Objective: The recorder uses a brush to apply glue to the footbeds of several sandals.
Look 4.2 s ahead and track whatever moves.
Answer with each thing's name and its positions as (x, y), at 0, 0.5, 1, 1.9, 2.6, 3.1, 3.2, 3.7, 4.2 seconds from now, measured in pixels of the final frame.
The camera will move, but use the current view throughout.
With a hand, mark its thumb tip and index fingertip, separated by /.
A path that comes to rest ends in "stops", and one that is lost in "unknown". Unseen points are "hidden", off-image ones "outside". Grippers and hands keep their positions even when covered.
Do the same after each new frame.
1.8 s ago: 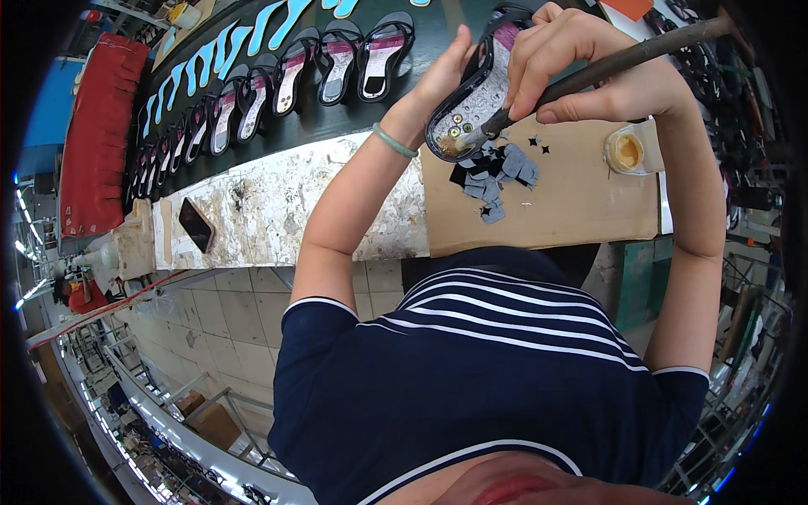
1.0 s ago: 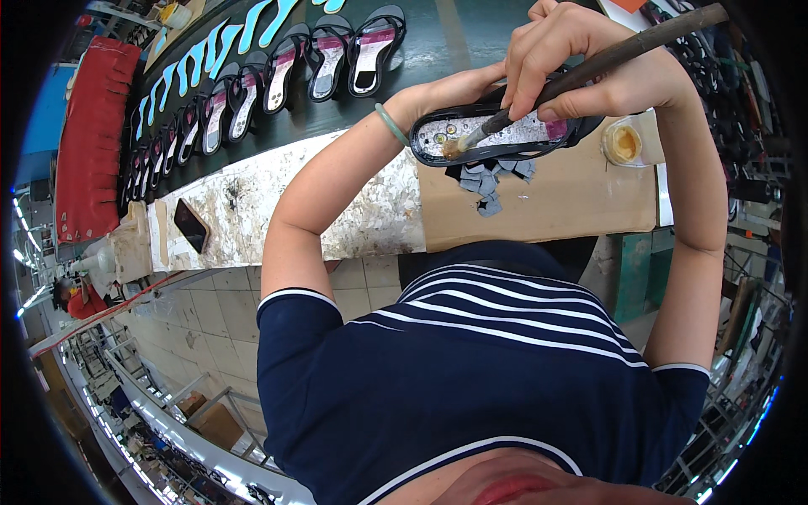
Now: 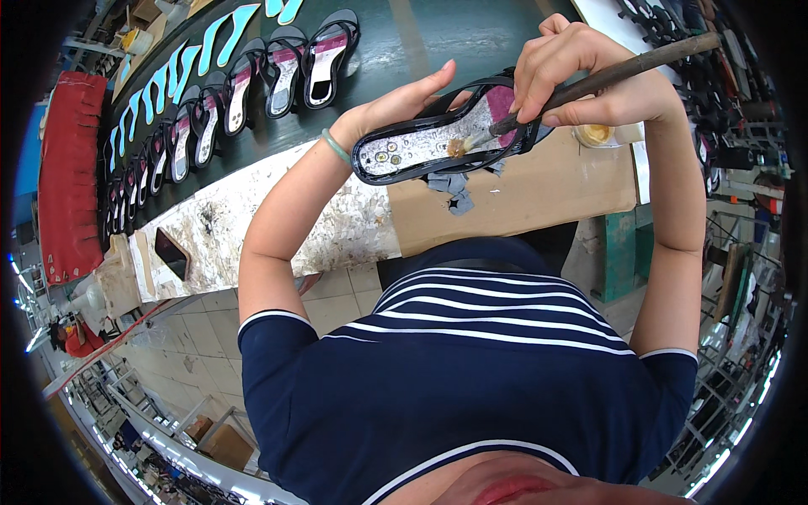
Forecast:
long-handled glue brush: (587, 86) (589, 81) (629, 68) (407, 95) (569, 58) (676, 184) (685, 187) (710, 157) (702, 170)
black sandal with worn silver footbed: (448, 135) (441, 133) (379, 86) (403, 72) (384, 69) (376, 43) (373, 47) (388, 37) (388, 37)
small gray heel pad: hidden hidden hidden (400, 148) (384, 105) (376, 74) (372, 77) hidden hidden
left hand: (447, 64)/(478, 106) (437, 64)/(467, 108) (327, 65)/(385, 59) (351, 55)/(409, 54) (346, 51)/(402, 52) (343, 29)/(383, 37) (342, 30)/(378, 43) outside (724, 96)/(720, 79)
right hand: (553, 130)/(537, 121) (537, 111)/(526, 109) (602, 38)/(592, 64) (416, 143)/(421, 127) (500, 83)/(517, 84) (656, 177)/(651, 179) (673, 183)/(659, 186) (705, 159)/(707, 174) (699, 158)/(699, 161)

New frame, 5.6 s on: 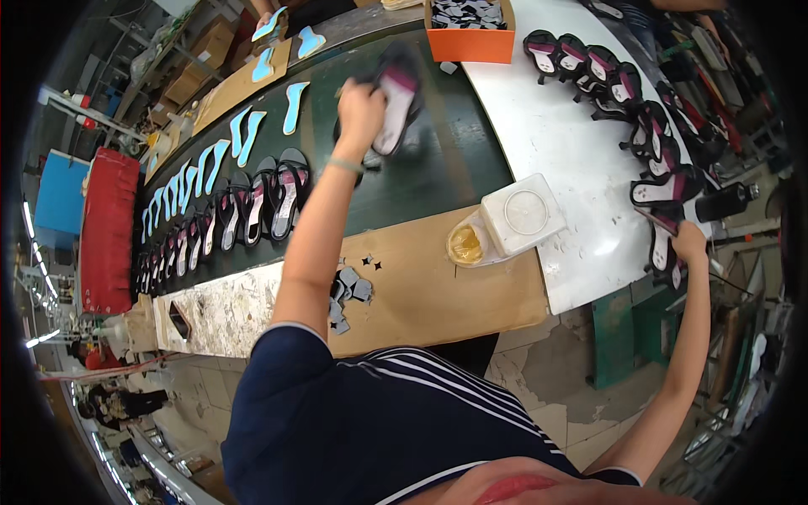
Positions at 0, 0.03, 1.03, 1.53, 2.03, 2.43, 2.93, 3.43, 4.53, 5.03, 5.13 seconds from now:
long-handled glue brush: (692, 252) (691, 246) (628, 100) (405, 125) (670, 181) (667, 193) (592, 69) (490, 79) (518, 241) (509, 263) (516, 264)
black and magenta sandal: (350, 136) (343, 148) (317, 154) (304, 159) (310, 178) (310, 178) (310, 178) (310, 178) (286, 174) (235, 215) (246, 209)
black and magenta sandal: (395, 104) (381, 120) (337, 156) (330, 160) stops
black and magenta sandal: (664, 246) (663, 243) (606, 193) (369, 147) stops
black and magenta sandal: (665, 188) (665, 188) (588, 132) (402, 150) stops
black and magenta sandal: hidden hidden hidden (646, 121) (646, 121) (636, 115) (465, 90) (436, 129) (400, 155) stops
black and magenta sandal: hidden hidden hidden (631, 185) (632, 192) (630, 197) (588, 113) (486, 130) (464, 127) stops
left hand: (384, 88)/(380, 95) (369, 109)/(366, 113) (338, 153)/(334, 153) (326, 156)/(316, 156) (506, 59)/(506, 50) (650, 133)/(643, 133) (457, 124)/(445, 103) (442, 148)/(430, 134) (286, 187)/(276, 177) (209, 226)/(223, 205) (215, 221)/(232, 201)
right hand: (675, 234)/(682, 231) (673, 234)/(681, 229) (604, 118)/(626, 127) (394, 131)/(397, 130) (656, 192)/(661, 193) (663, 204)/(665, 201) (609, 82)/(605, 74) (499, 96)/(491, 93) (486, 237)/(489, 232) (480, 254)/(473, 248) (500, 249)/(491, 238)

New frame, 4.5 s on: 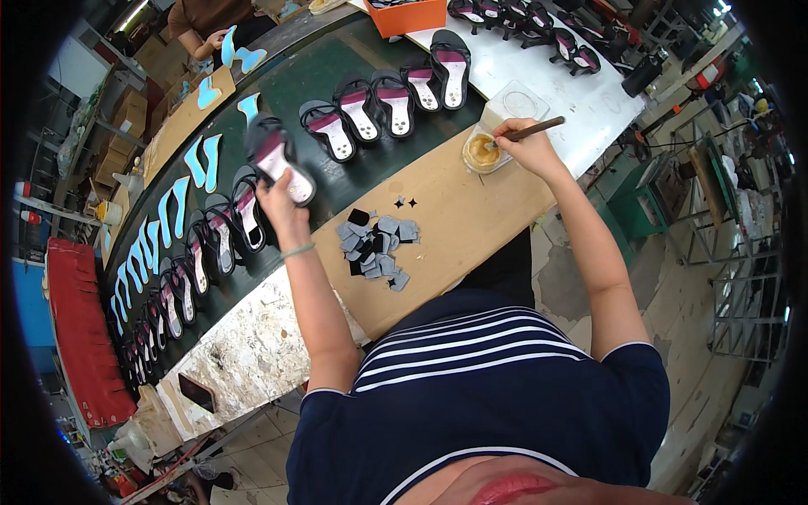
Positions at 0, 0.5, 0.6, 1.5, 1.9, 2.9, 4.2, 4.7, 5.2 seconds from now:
long-handled glue brush: (524, 133) (528, 145) (536, 139) (422, 152) (415, 147) (411, 150) (412, 150) (395, 156) (376, 165)
black and magenta sandal: (280, 160) (244, 202) (252, 196) (349, 156) (351, 150) (348, 151) (341, 150) (337, 151) (331, 157)
left hand: (286, 170)/(269, 167) (216, 222)/(230, 190) (220, 218)/(235, 190) (303, 169)/(328, 137) (310, 162)/(333, 131) (310, 165)/(337, 136) (301, 169)/(321, 136) (299, 169)/(314, 135) (298, 175)/(320, 140)
right hand: (498, 139)/(497, 137) (504, 147)/(495, 147) (520, 132)/(509, 129) (380, 144)/(371, 137) (382, 129)/(378, 117) (375, 133)/(373, 123) (377, 149)/(372, 147) (362, 139)/(361, 129) (348, 149)/(349, 137)

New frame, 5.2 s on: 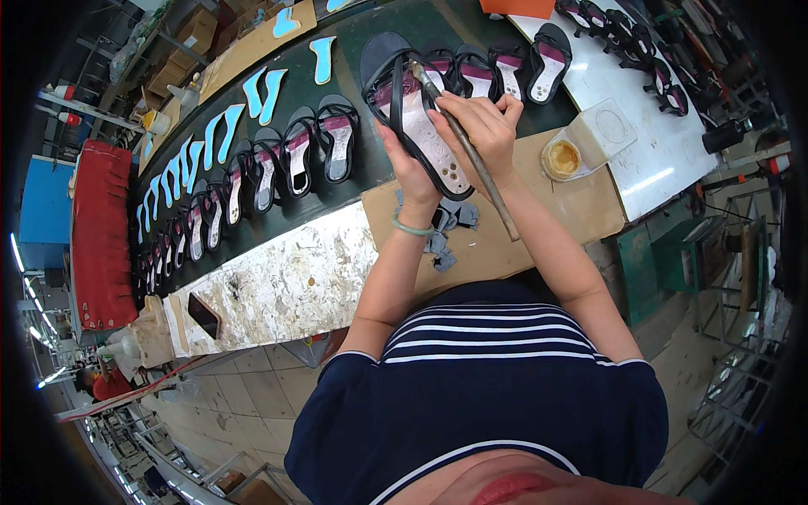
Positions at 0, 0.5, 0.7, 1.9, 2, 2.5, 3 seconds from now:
long-handled glue brush: (463, 143) (440, 157) (434, 164) (442, 226) (446, 228) (562, 210) (616, 159)
black and magenta sandal: (414, 119) (395, 124) (384, 126) (373, 118) (374, 118) (380, 126) (389, 132)
left hand: (376, 128)/(408, 99) (370, 142)/(387, 113) (371, 145)/(366, 116) (365, 161)/(348, 134) (364, 161)/(350, 132) (350, 146)/(351, 116) (352, 132)/(385, 113)
right hand: (438, 117)/(444, 105) (413, 126)/(423, 118) (409, 136)/(419, 130) (415, 185)/(421, 182) (419, 188)/(425, 185) (517, 196)/(520, 184) (585, 161)/(582, 156)

